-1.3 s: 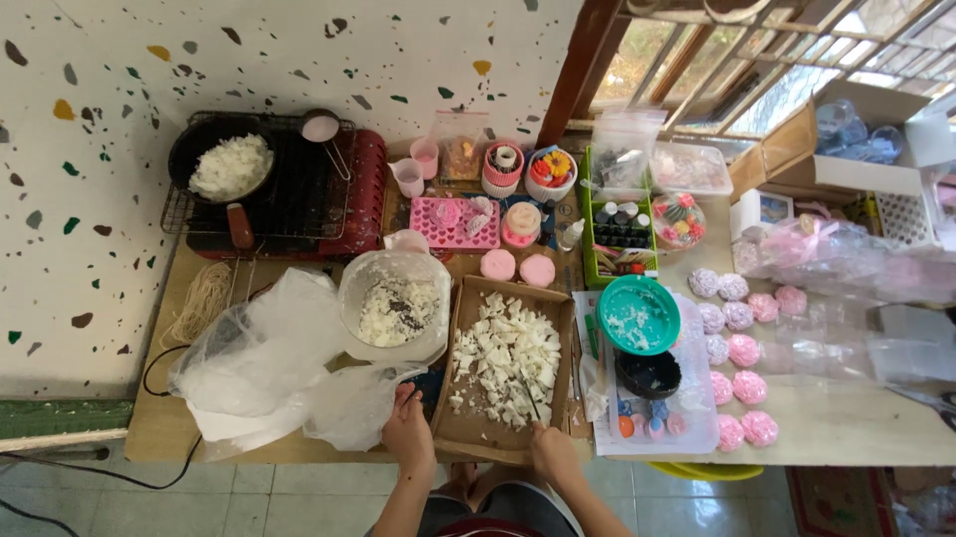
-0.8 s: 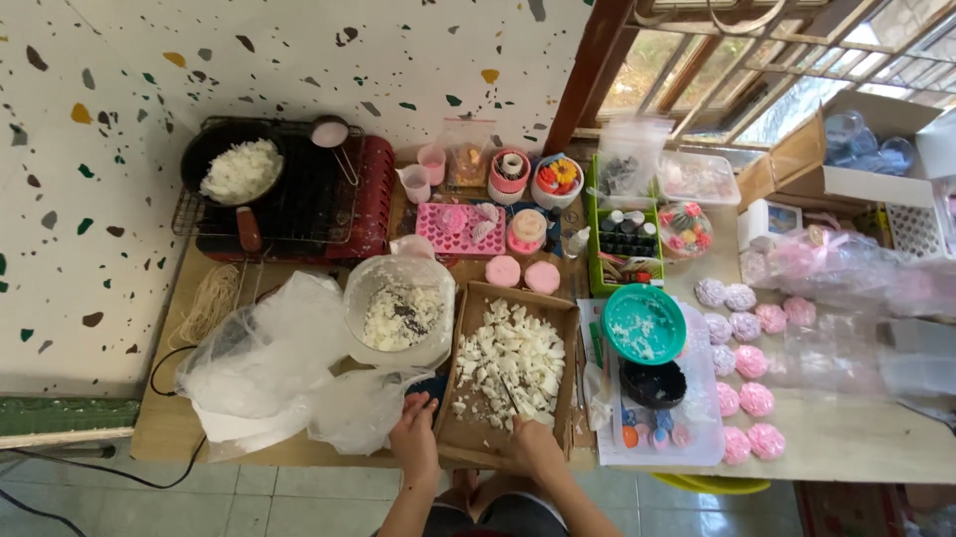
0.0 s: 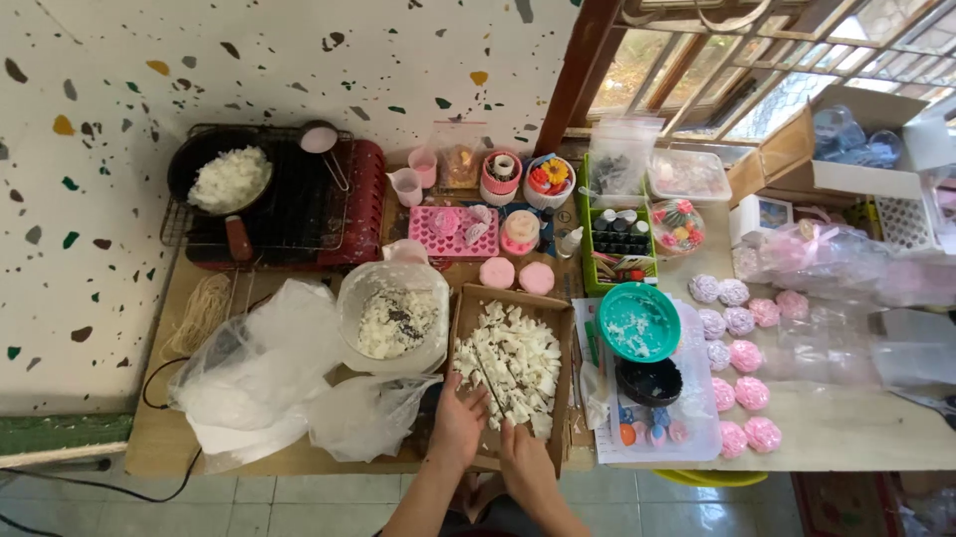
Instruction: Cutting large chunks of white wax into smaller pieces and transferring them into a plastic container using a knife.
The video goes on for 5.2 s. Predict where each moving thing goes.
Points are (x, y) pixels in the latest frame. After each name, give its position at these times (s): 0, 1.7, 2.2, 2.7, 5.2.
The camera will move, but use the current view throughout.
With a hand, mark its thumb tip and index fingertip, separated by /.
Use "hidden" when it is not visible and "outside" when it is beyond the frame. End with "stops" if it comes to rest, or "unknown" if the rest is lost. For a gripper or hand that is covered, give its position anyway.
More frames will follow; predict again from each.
knife with wooden handle: (494, 398) (596, 445) (579, 442) (704, 429) (668, 436)
left hand: (453, 378)/(462, 373) (426, 519)/(425, 502) unknown
right hand: (507, 424)/(510, 441) (621, 467)/(617, 474) (603, 477)/(601, 457) (687, 477)/(709, 461) (515, 440)/(516, 429)

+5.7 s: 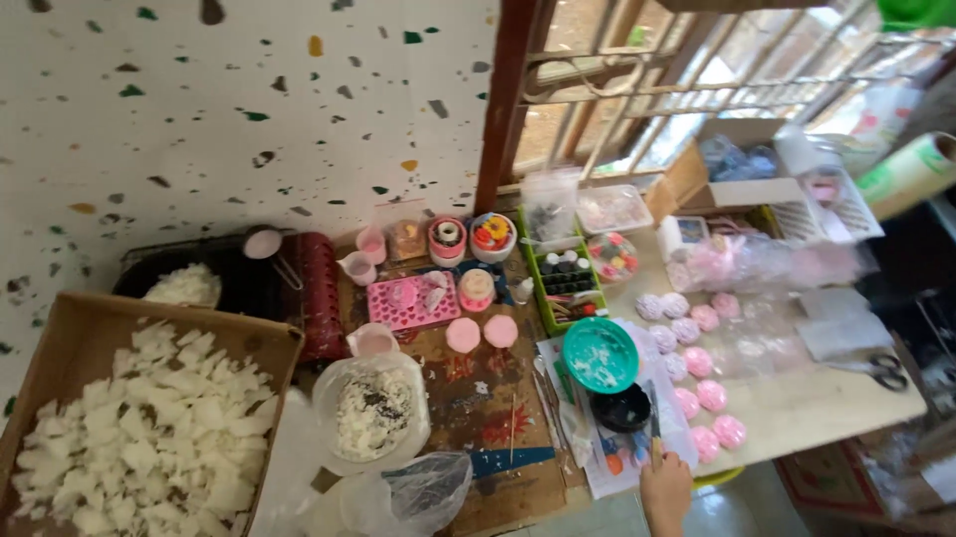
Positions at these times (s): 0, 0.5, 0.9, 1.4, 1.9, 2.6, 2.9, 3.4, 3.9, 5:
shallow cardboard tray: hidden (235, 467) (239, 473) (227, 467) (213, 473) (180, 483) (174, 484) (188, 482) stops
knife with wooden handle: (656, 430) (537, 479) outside (333, 443) (314, 477) (364, 444) (378, 450) (348, 447) (357, 460) (358, 457)
pile of white wax pieces: hidden (275, 426) (281, 432) (282, 407) (278, 409) (262, 405) (257, 406) (270, 404) (277, 402) (302, 390)
right hand: (646, 462)/(657, 445) (552, 473)/(542, 449) outside (412, 446)/(397, 427) (402, 487)/(381, 460) (430, 459)/(415, 431) (445, 463)/(429, 433) (402, 474)/(401, 443) (431, 493)/(417, 461) (416, 486)/(406, 448)

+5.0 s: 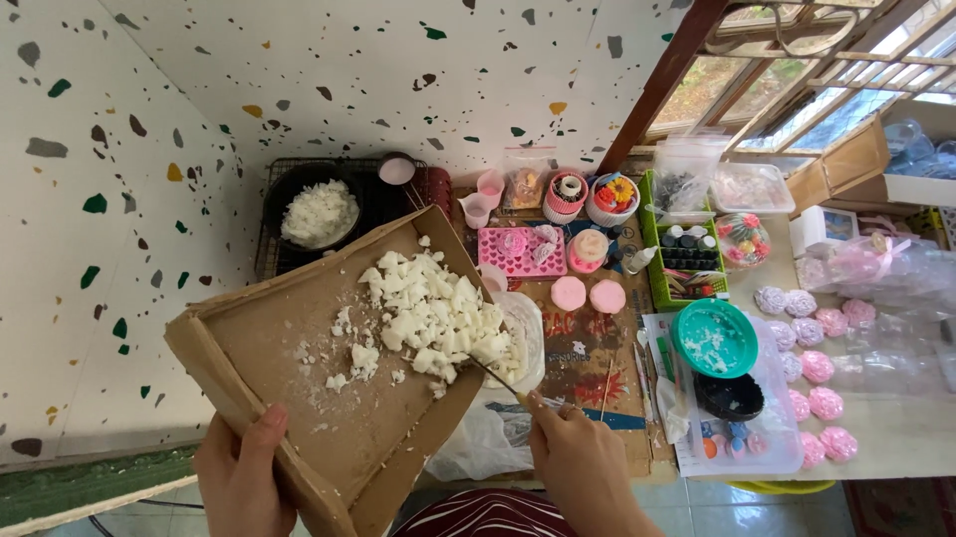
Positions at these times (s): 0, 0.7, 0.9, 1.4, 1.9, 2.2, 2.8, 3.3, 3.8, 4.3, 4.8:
knife with wooden handle: (508, 386) (515, 419) (485, 429) (479, 391) (522, 383) (498, 418) (488, 386) (531, 371) (433, 496) (522, 370) (490, 275)
pile of white wax pieces: (433, 315) (436, 313) (442, 314) (444, 310) (449, 313) stops
left hand: (272, 408)/(264, 390) (277, 411)/(262, 390) (293, 416)/(270, 396) (299, 417)/(274, 396) (297, 417)/(274, 401) (299, 416)/(276, 405) (305, 417)/(283, 403) (303, 410)/(280, 393) (301, 412)/(286, 396) (301, 414)/(283, 392) (314, 411)/(293, 395)
right hand: (535, 427)/(527, 390) (540, 468)/(526, 420) (516, 483)/(507, 428) (502, 457)/(502, 403) (548, 450)/(551, 396) (529, 480)/(517, 421) (508, 456)/(503, 396) (556, 441)/(548, 384) (527, 514)/(492, 492) (561, 386)/(550, 365) (533, 293)/(511, 277)

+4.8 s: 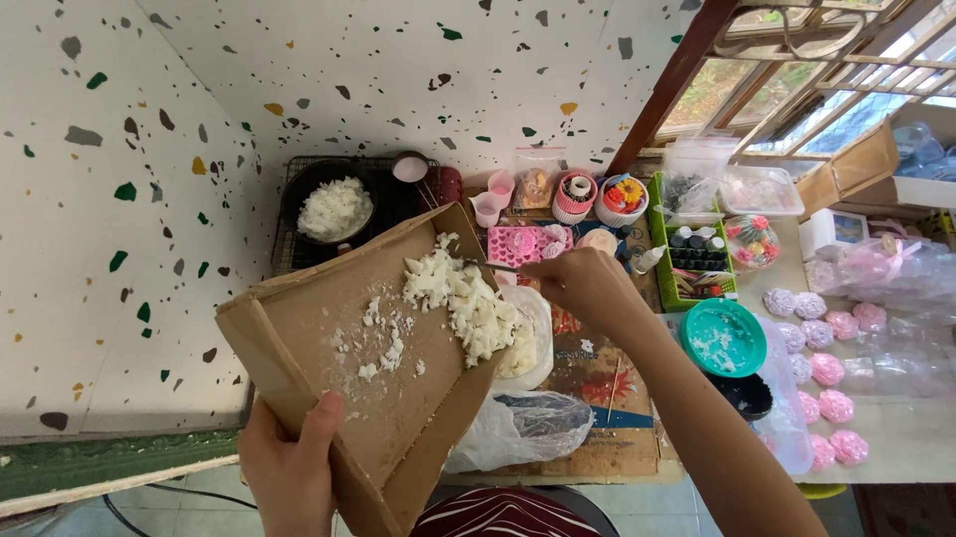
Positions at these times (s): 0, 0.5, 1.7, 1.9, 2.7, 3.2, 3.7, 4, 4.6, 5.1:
knife with wooden handle: (502, 268) (541, 316) (505, 379) (523, 368) (489, 253) (524, 305) (491, 375) (480, 376) (520, 365) (482, 392)
pile of white wax pieces: (466, 301) (467, 305) (472, 310) (469, 309) (468, 306) (470, 314) (477, 318) stops
left hand: (330, 395)/(309, 379) (334, 392)/(310, 376) (344, 418)/(312, 399) (342, 420)/(311, 400) (345, 415)/(312, 395) (341, 413)/(313, 396) (349, 426)/(311, 402) (348, 433)/(311, 401) (353, 423)/(313, 400) (376, 434)/(328, 401)
right hand: (544, 287)/(522, 271) (580, 329)/(564, 312) (510, 426)/(517, 392) (537, 427)/(539, 388) (531, 286)/(506, 261) (582, 330)/(555, 314) (515, 430)/(504, 389) (495, 442)/(496, 392) (535, 425)/(538, 381) (485, 450)/(489, 407)

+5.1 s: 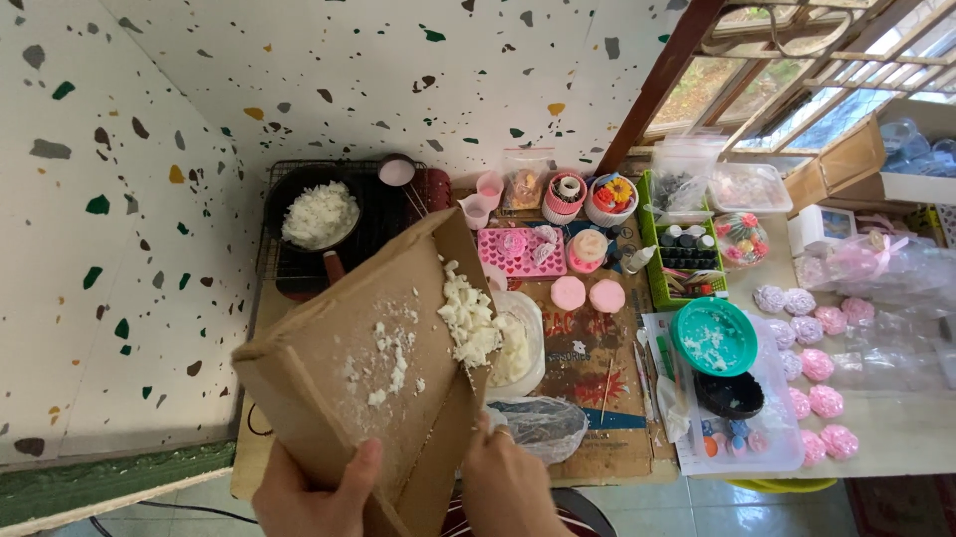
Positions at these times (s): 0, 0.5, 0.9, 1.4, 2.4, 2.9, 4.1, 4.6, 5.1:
shallow cardboard tray: (367, 376) (380, 376) (366, 377) (362, 373) (342, 370) (347, 369) (365, 370) (385, 368) (394, 369)
knife with wooden handle: (476, 397) (497, 385) (533, 369) (534, 368) (404, 431) (374, 414) (492, 410) (527, 281) (537, 329)
pile of white wax pieces: (471, 318) (477, 319) (469, 316) (467, 317) (459, 312) (461, 314) (467, 320) (476, 318) (488, 334)
left hand: (369, 446)/(319, 413) (386, 446)/(334, 417) (363, 445)/(316, 417) (350, 438)/(304, 413) (299, 417)/(273, 395) (312, 422)/(282, 402) (341, 429)/(304, 404) (373, 430)/(323, 398) (386, 431)/(334, 394)
right hand: (482, 456)/(484, 411) (506, 443)/(511, 392) (548, 423)/(547, 382) (559, 417)/(555, 389) (474, 484)/(453, 457) (449, 477)/(431, 447) (540, 464)/(517, 425) (560, 306)/(537, 282) (587, 343)/(556, 329)

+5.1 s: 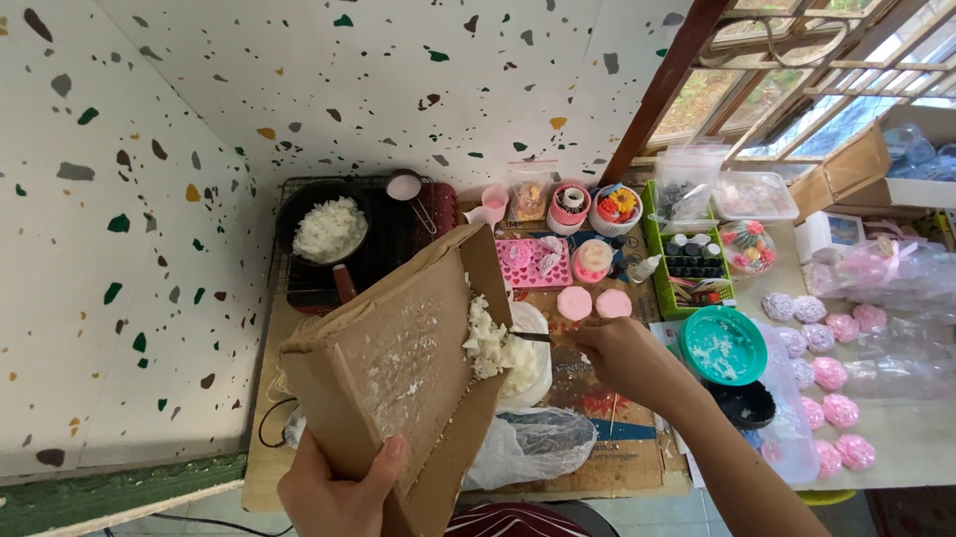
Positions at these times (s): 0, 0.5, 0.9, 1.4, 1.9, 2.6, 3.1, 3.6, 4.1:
shallow cardboard tray: (400, 379) (414, 382) (418, 381) (424, 380) (436, 379) (447, 372) (451, 371) (456, 374) (464, 372)
knife with wooden handle: (541, 339) (523, 313) (537, 340) (517, 421) (505, 400) (506, 388) (493, 444) (509, 386) (504, 386)
pile of white wax pieces: (493, 343) (499, 351) (501, 358) (501, 355) (507, 349) (514, 340) (512, 341) (514, 350) (502, 352)
left hand: (393, 440)/(342, 404) (413, 447)/(354, 404) (416, 443)/(359, 402) (431, 447)/(366, 408) (461, 462)/(387, 410) (473, 453)/(400, 402) (476, 450)/(409, 400) (483, 460)/(408, 404) (486, 467)/(420, 401)
right hand: (591, 351)/(560, 338) (573, 334)/(540, 312) (582, 354)/(551, 343) (548, 458)/(536, 428) (518, 453)/(519, 411) (521, 442)/(521, 404) (532, 499)/(524, 464) (520, 438)/(523, 404) (524, 429)/(519, 401)

